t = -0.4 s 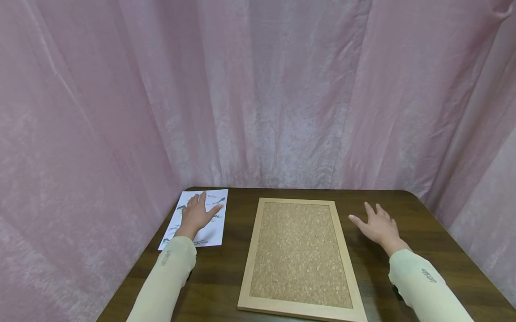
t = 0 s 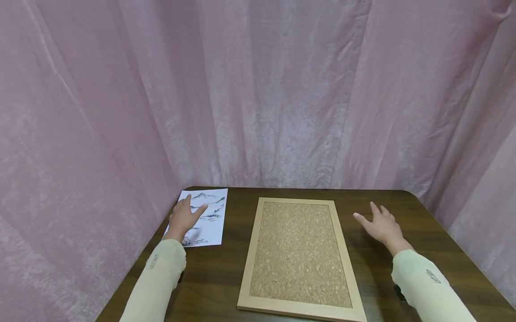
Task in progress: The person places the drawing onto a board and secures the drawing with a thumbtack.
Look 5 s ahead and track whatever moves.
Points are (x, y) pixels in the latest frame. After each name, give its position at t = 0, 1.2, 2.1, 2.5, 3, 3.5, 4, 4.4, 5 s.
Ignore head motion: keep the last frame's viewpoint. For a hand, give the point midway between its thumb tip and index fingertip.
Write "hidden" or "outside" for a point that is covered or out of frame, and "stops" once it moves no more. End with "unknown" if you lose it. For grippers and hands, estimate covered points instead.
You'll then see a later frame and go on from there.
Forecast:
left hand: (195, 199) (169, 217) (164, 228) (167, 231) stops
right hand: (361, 208) (388, 214) unknown

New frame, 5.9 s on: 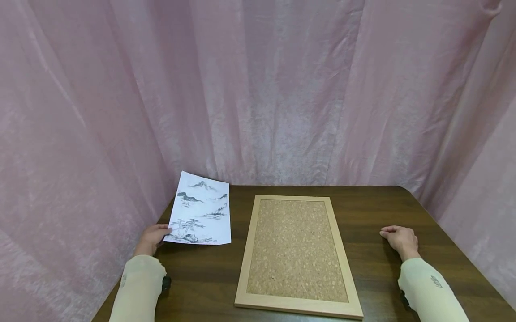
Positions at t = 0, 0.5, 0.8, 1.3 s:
ink landscape drawing on white paper: (201, 210) (207, 199) (217, 194) (218, 194)
left hand: (168, 228) (178, 219) (186, 214) (186, 214)
right hand: (379, 231) (379, 231) (377, 231) (350, 222)

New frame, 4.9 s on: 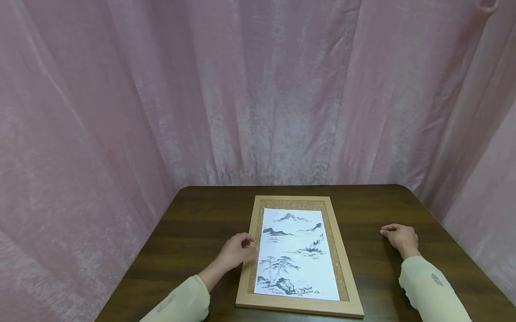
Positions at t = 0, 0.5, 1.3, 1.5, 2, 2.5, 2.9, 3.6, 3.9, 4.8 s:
small thumbtack: hidden hidden (381, 231) (381, 230) (381, 227) (376, 225) (370, 219) (360, 211) (349, 207) (325, 203)
left hand: (255, 245) (261, 232) unknown
right hand: (379, 229) (379, 229) (380, 229) (380, 229) (380, 226) (374, 224) (368, 219) (358, 210) (348, 206) (323, 202)

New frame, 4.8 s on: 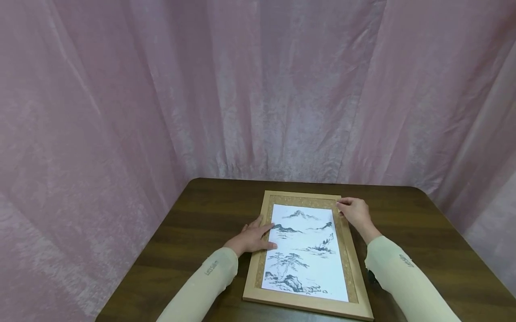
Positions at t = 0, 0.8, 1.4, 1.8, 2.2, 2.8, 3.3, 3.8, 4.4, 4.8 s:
small thumbtack: (336, 202) (315, 204) (303, 208) stops
right hand: (334, 202) (312, 204) (301, 207) stops

